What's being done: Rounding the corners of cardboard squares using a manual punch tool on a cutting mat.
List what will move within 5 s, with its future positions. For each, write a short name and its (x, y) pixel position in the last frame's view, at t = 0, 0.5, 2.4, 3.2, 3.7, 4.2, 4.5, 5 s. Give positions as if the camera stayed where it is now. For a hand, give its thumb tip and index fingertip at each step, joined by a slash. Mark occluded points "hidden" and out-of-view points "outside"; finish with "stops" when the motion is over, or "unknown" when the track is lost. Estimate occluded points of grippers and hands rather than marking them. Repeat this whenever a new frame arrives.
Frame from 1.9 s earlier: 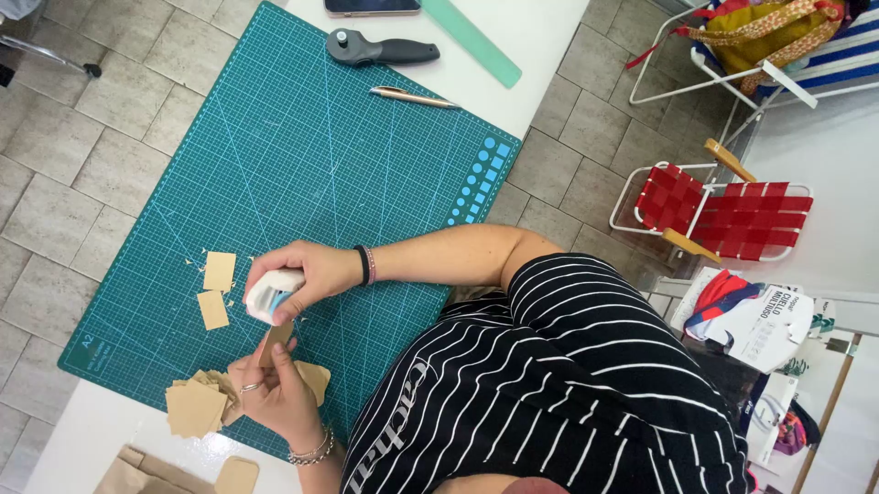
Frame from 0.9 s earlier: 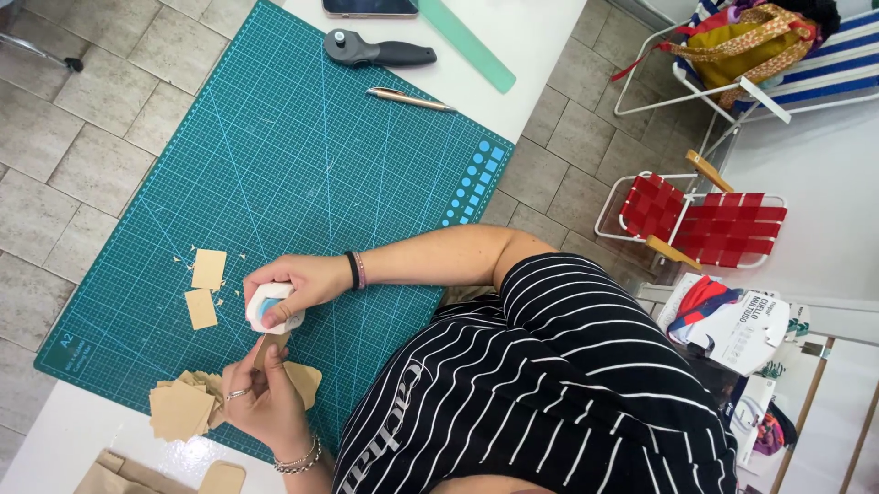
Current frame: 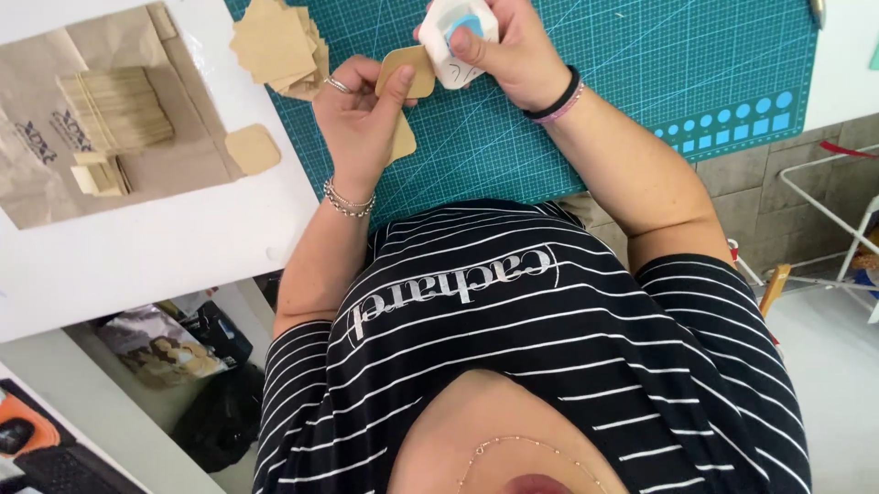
white and blue corner punch: (459, 38) (461, 43) hidden (462, 30) (441, 10) (437, 28) stops
tan cardboard square: (407, 73) (408, 80) (376, 141) (369, 154) stops
tan cardboard square: hidden hidden hidden hidden (365, 33) (378, 49) (387, 57) (383, 49)
left hand: (408, 69)/(395, 88) (411, 73)/(399, 90) (351, 115)/(332, 116) unknown

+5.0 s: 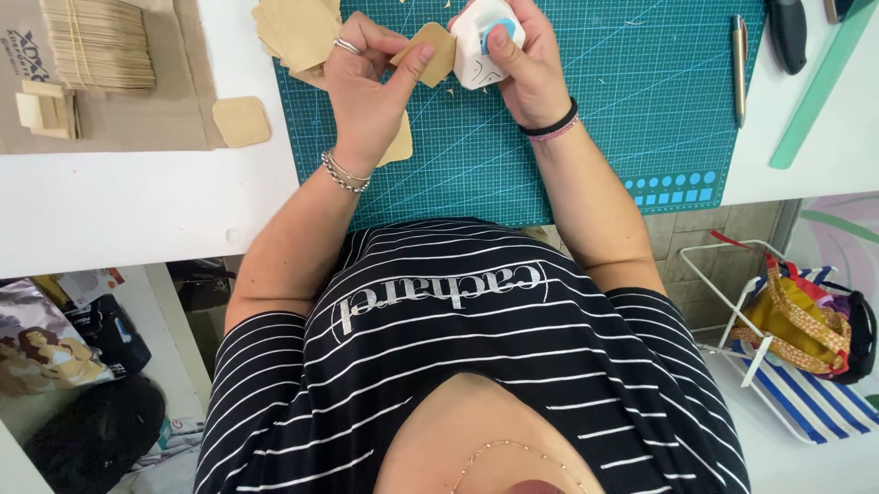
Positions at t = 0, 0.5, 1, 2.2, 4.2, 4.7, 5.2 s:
tan cardboard square: (427, 54) (435, 61) (435, 43) (434, 42) (400, 133) stops
left hand: (427, 47)/(400, 50) (439, 56)/(409, 61) (426, 45)/(402, 45) (427, 41)/(401, 39) (388, 120)/(373, 77) unknown

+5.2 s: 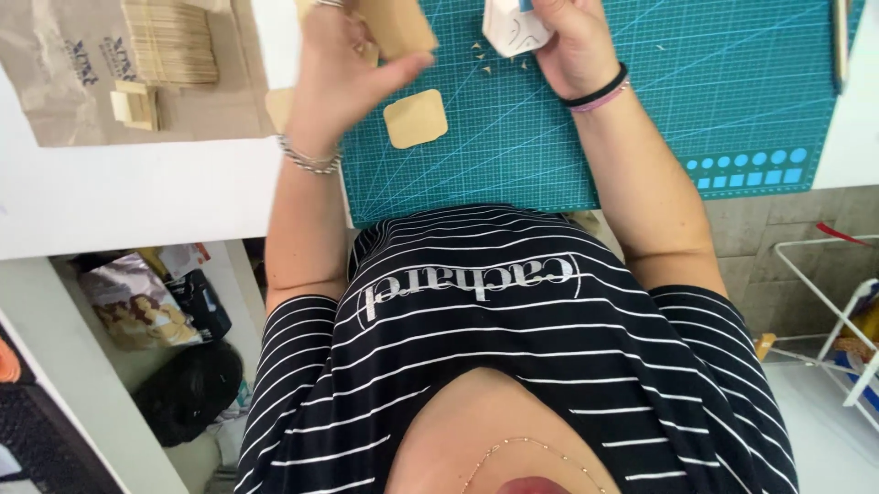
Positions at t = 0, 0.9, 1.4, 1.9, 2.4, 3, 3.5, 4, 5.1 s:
tan cardboard square: (398, 27) (440, 36) (442, 29) (454, 33) (450, 30) (447, 27) (449, 38) (456, 33) (428, 113)
left hand: (434, 55)/outside (451, 33)/(431, 10) (445, 26)/(413, 25) (457, 29)/(424, 41) (448, 22)/(430, 15) (445, 23)/(413, 30) (452, 27)/(451, 10) (449, 30)/(421, 37) (427, 117)/(404, 96)
right hand: outside (498, 20)/(477, 5) outside (510, 3)/outside outside (505, 4)/outside (509, 5)/outside outside unknown

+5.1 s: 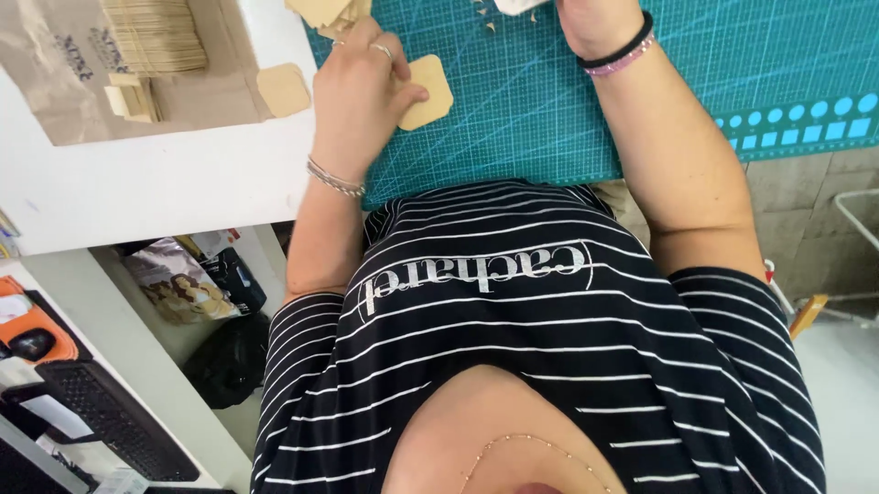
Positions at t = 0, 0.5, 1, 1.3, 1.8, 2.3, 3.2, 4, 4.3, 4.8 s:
tan cardboard square: hidden outside outside outside outside (438, 1) outside outside outside outside
left hand: (424, 95)/(396, 75) outside (401, 19)/outside outside outside/(411, 3) outside outside outside outside outside

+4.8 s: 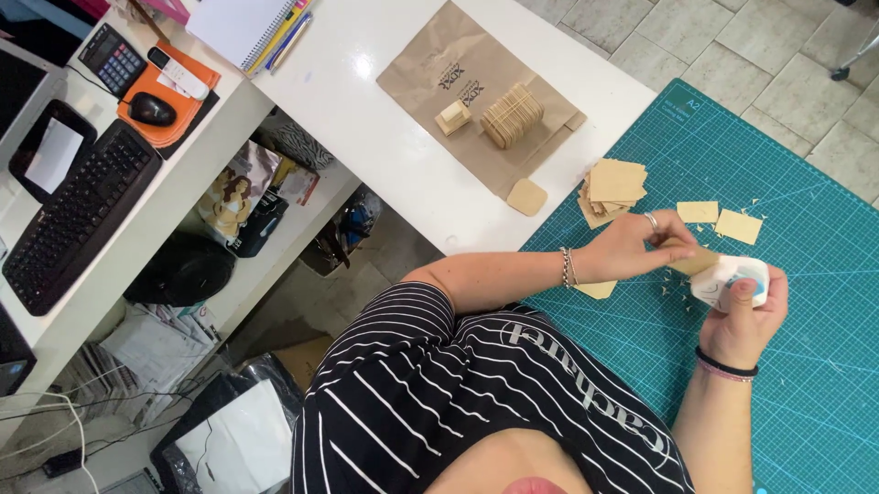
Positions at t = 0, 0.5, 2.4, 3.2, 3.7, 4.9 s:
white and blue corner punch: (729, 283) (728, 283) (724, 296) (743, 280) (740, 279) (707, 273)
tan cardboard square: (694, 261) (692, 265) (602, 283) stops
tan cardboard square: hidden hidden hidden (626, 173) (686, 223) (680, 255)
left hand: (689, 255)/(691, 248) (690, 265)/(673, 258) (607, 213)/(593, 188) (633, 195)/(629, 153) (690, 239)/(700, 205) (688, 259)/(669, 263)
right hand: (747, 286)/(751, 273) (750, 287)/(745, 273) (756, 285)/(762, 274) (776, 276)/(763, 267) (773, 274)/(762, 264) (722, 282)/(737, 259)

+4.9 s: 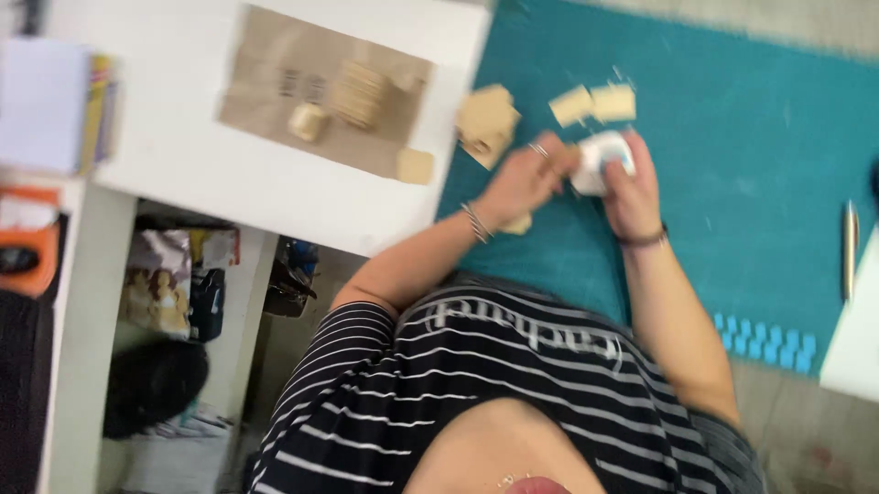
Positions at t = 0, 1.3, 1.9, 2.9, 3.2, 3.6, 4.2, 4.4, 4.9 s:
white and blue corner punch: (602, 162) (614, 174) (615, 165) (625, 155) (598, 164) (609, 163) (615, 172) (616, 167) (617, 164)
left hand: (573, 161)/(562, 170) (567, 165)/(541, 162) (579, 164)/(551, 166) (555, 148)/(535, 139) (556, 157)/(539, 150) (567, 162)/(539, 160) (581, 171)/(576, 156) (579, 165)/(578, 153) (561, 153)/(541, 151)
right hand: (615, 165)/(623, 135) (628, 165)/(604, 151) (625, 156)/(625, 149) (627, 146)/(623, 133) (608, 158)/(613, 137) (621, 162)/(609, 143) (614, 163)/(613, 154) (623, 164)/(608, 151) (631, 159)/(615, 138)

